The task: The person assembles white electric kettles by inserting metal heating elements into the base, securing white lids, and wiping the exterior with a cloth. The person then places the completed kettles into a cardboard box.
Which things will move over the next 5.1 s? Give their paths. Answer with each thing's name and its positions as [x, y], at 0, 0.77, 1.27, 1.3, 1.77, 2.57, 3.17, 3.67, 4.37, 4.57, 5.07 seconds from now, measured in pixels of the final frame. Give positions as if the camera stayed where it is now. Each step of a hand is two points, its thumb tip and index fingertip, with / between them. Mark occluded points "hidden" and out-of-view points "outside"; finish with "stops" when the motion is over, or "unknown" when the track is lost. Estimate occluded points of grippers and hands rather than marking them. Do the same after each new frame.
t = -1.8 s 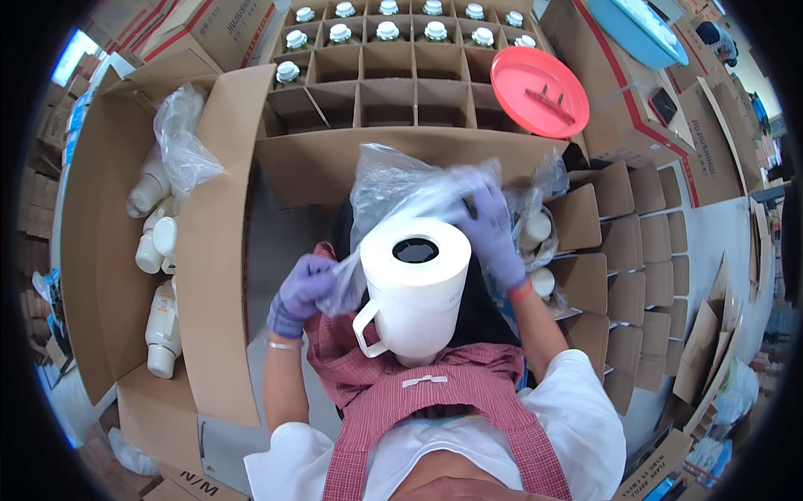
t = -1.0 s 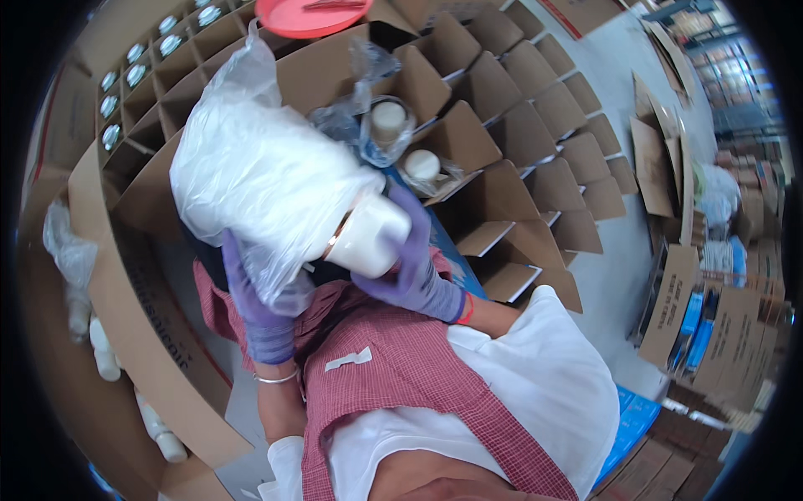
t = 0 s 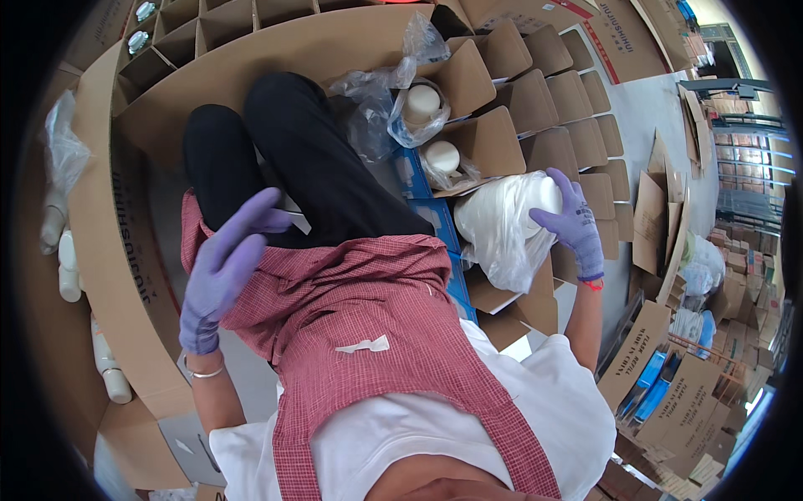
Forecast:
white kettle with handle: [508, 215] [469, 217] stops
clear plastic bag: [504, 238] [467, 227] stops
white kettle with handle: [108, 358] [108, 353] hidden hidden [191, 96] [269, 207] [260, 245] [262, 226] [263, 214] stops
white cup-shaped kettle lid: [118, 387] [122, 395] [77, 310] [83, 290] [360, 22] outside stops
round white kettle base with black center: hidden hidden hidden hidden hidden [259, 174] [235, 247] [241, 208] [205, 72] outside outside
left hand: [262, 245]/[275, 197] [118, 346]/[98, 337] [65, 333]/[55, 323] [66, 312]/[54, 302] [221, 164]/[207, 134] [176, 202]/[195, 175] [221, 240]/[205, 169] [245, 284]/[235, 186] [217, 132]/[191, 81] [148, 109]/[133, 85] [136, 138]/[131, 111]
right hand: [530, 217]/[546, 172] [434, 142]/[435, 120] [152, 269]/[128, 212] [137, 266]/[119, 222] [323, 55]/outside [316, 140]/[303, 127] [312, 158]/[296, 115] [280, 225]/[250, 140] [209, 77]/[204, 43] outside [142, 67]/[136, 49]

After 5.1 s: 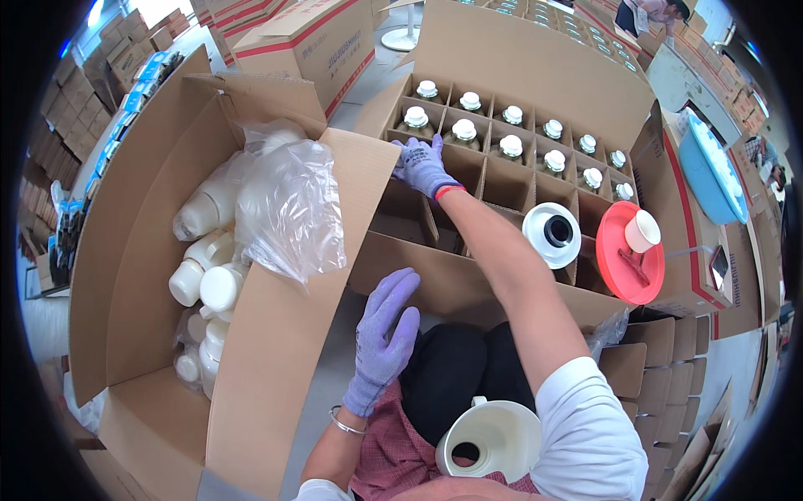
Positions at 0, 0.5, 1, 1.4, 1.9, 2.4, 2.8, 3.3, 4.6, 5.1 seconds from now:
white kettle with handle: [489, 445] [489, 445] [487, 452] [435, 434] [475, 413] [495, 403] [478, 400] [493, 443] [511, 480] [515, 486]
round white kettle base with black center: [552, 234] [552, 234] [552, 234] [552, 234] [552, 234] [552, 234] [552, 234] [548, 231] [498, 430] [503, 364]
shiny silver flask liner: [404, 163] [516, 268] [466, 420] [485, 409] [509, 394] [542, 395] [514, 412] [484, 428] stops
left hand: [406, 311]/[413, 278] [432, 248]/[475, 234] [447, 431]/[439, 370] [403, 432]/[404, 397] [448, 415]/[441, 374] [451, 395]/[455, 349] [430, 385]/[443, 357] [515, 368]/[504, 360] [492, 467]/[515, 419] [464, 375]/[493, 342]
right hand: [389, 172]/[391, 145] [548, 267]/[559, 235] [519, 475]/[528, 448] [505, 483]/[521, 451] [529, 484]/[593, 413] [538, 461]/[598, 394] [534, 459]/[554, 420] [547, 247]/[542, 212] [500, 402]/[486, 379] [489, 386]/[497, 374]

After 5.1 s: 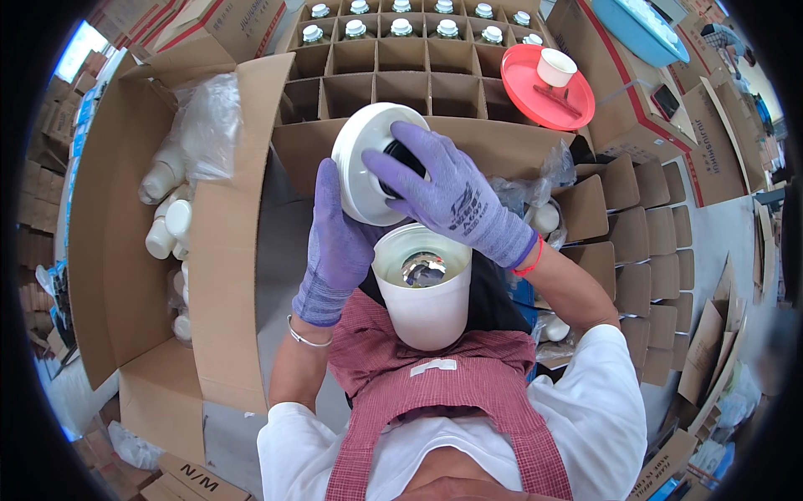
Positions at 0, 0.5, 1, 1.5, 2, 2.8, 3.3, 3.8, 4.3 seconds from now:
white kettle with handle: [424, 291] [424, 291] [424, 291] [428, 302] [475, 316] [460, 334] [467, 309] [461, 303] [463, 287]
round white kettle base with black center: [383, 163] [375, 136] [440, 182] [425, 264] [529, 303] [517, 329] [526, 296] [528, 294] [529, 280]
left hand: [336, 171]/[373, 150] [353, 172]/[374, 129] [439, 255]/[448, 189] [410, 307]/[423, 255] [422, 279]/[419, 255] [428, 308]/[439, 299] [415, 292]/[425, 284] [401, 279]/[420, 265] [407, 264]/[425, 252]
right hand: [392, 202]/[366, 162] [403, 166]/[396, 101] [441, 192]/[419, 159] [409, 260]/[390, 237] [518, 302]/[509, 260] [494, 339]/[482, 289] [526, 331]/[505, 237] [521, 310]/[510, 226] [519, 288]/[510, 211]

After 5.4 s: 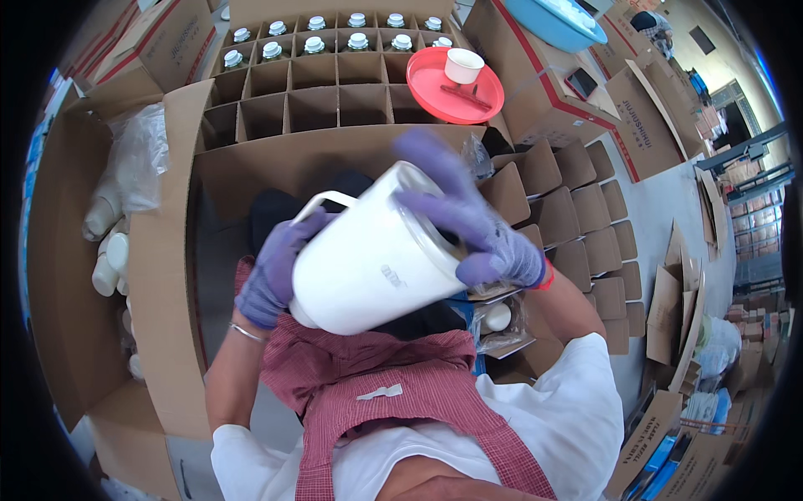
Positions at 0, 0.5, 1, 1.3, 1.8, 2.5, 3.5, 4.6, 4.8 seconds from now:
white kettle with handle: [374, 254] [389, 243] [390, 224] [384, 179] [362, 125] [354, 73] [296, 203] [276, 204] [287, 237]
white cup-shaped kettle lid: [463, 66] [463, 66] [463, 66] [463, 66] [463, 66] [415, 125] [245, 275] [234, 281] [260, 298]
round white kettle base with black center: [433, 223] [452, 215] [447, 191] [447, 174] [402, 98] hidden [324, 172] [309, 166] [319, 215]
red two-pronged wrench: [465, 96] [465, 96] [465, 96] [465, 96] [465, 96] [465, 96] [460, 82] [393, 141] [379, 206]
left hand: [324, 223]/[346, 223] [332, 204]/[351, 203] [324, 184]/[347, 188] [353, 176]/[369, 155] [287, 121]/[295, 115] [330, 114]/[354, 99] [233, 183]/[255, 195] [210, 205]/[225, 199] [237, 204]/[259, 215]
right hand: [432, 257]/[396, 174] [467, 204]/[451, 148] [451, 233]/[423, 150] [430, 158]/[421, 128] [402, 87]/[392, 61] [399, 136]/[425, 92] [457, 88]/[465, 83] [367, 146]/[365, 148] [373, 204]/[357, 205]

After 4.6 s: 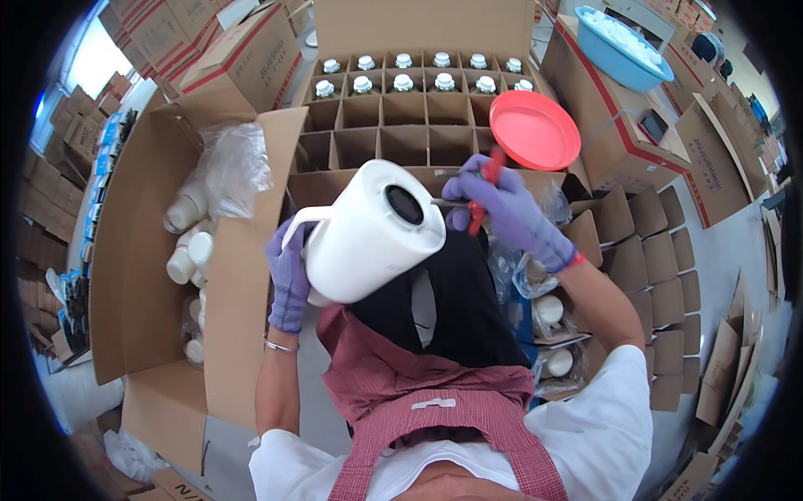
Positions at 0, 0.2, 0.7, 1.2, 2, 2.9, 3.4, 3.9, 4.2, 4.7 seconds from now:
white kettle with handle: [369, 235] [375, 266] [398, 301] [427, 307] [427, 307] [427, 307] [427, 307] [427, 307] [427, 307] [515, 283]
white cup-shaped kettle lid: [317, 297] [340, 316] [385, 351] [424, 378] [424, 378] [424, 378] [424, 378] [424, 378] [424, 378] [532, 339]
round white kettle base with black center: [403, 205] [407, 250] [446, 288] [427, 260] [427, 260] [427, 260] [427, 260] [427, 260] hidden hidden
red two-pronged wrench: [482, 194] [465, 251] [472, 287] [538, 131] [539, 150] stops
clear plastic bag: [235, 169] [235, 169] [235, 169] [235, 169] [379, 169] [469, 163] [451, 209] [457, 199] [475, 265] [500, 210]
left hand: [305, 226]/[319, 223] [331, 229]/[350, 242] [357, 260]/[374, 269] [342, 336]/[344, 311] [348, 143]/[360, 124] [432, 184]/[428, 168] [317, 210]/[327, 209] [372, 184]/[387, 165] [379, 312]/[362, 274] [481, 312]/[477, 271]
right hand: [457, 194]/[455, 196] [459, 248]/[445, 247] [455, 300]/[465, 281] [535, 139]/[544, 133] [428, 128]/[412, 131] [452, 182]/[450, 162] [483, 255]/[480, 240] [467, 242]/[462, 236] [475, 314]/[476, 296] [490, 377]/[570, 352]

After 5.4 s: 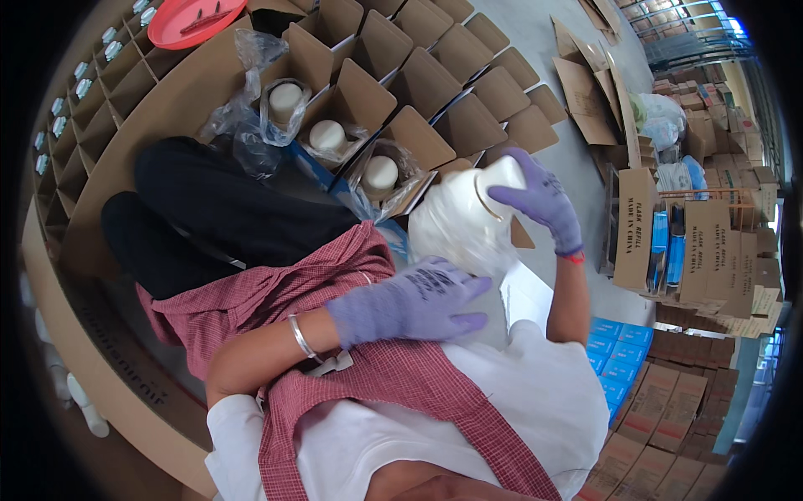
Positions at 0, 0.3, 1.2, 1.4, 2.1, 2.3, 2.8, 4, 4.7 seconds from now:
white kettle with handle: [464, 219] [431, 216] hidden hidden hidden hidden hidden hidden hidden
white cup-shaped kettle lid: [502, 185] [443, 200] hidden hidden hidden hidden hidden hidden hidden
clear plastic bag: [457, 234] [428, 231] hidden hidden hidden hidden hidden hidden hidden
white kettle with handle: [87, 407] [87, 407] [87, 407] [82, 403] [90, 406] hidden [37, 216] [124, 257] [124, 257]
white cup-shaped kettle lid: [97, 425] [97, 425] [97, 425] [100, 429] [111, 443] hidden [103, 368] hidden hidden
round white kettle base with black center: hidden hidden hidden hidden hidden hidden hidden [166, 214] [83, 186]
left hand: [476, 321]/[476, 284] [336, 255]/[342, 223] [95, 425]/[112, 442] unknown
right hand: [493, 189]/[504, 152] [443, 221]/[440, 174] [257, 118]/[244, 98] [208, 114]/[193, 97] [176, 144]/[171, 127] [177, 144]/[170, 126] [82, 245]/[84, 224] [188, 179]/[167, 165] [109, 198]/[73, 187]

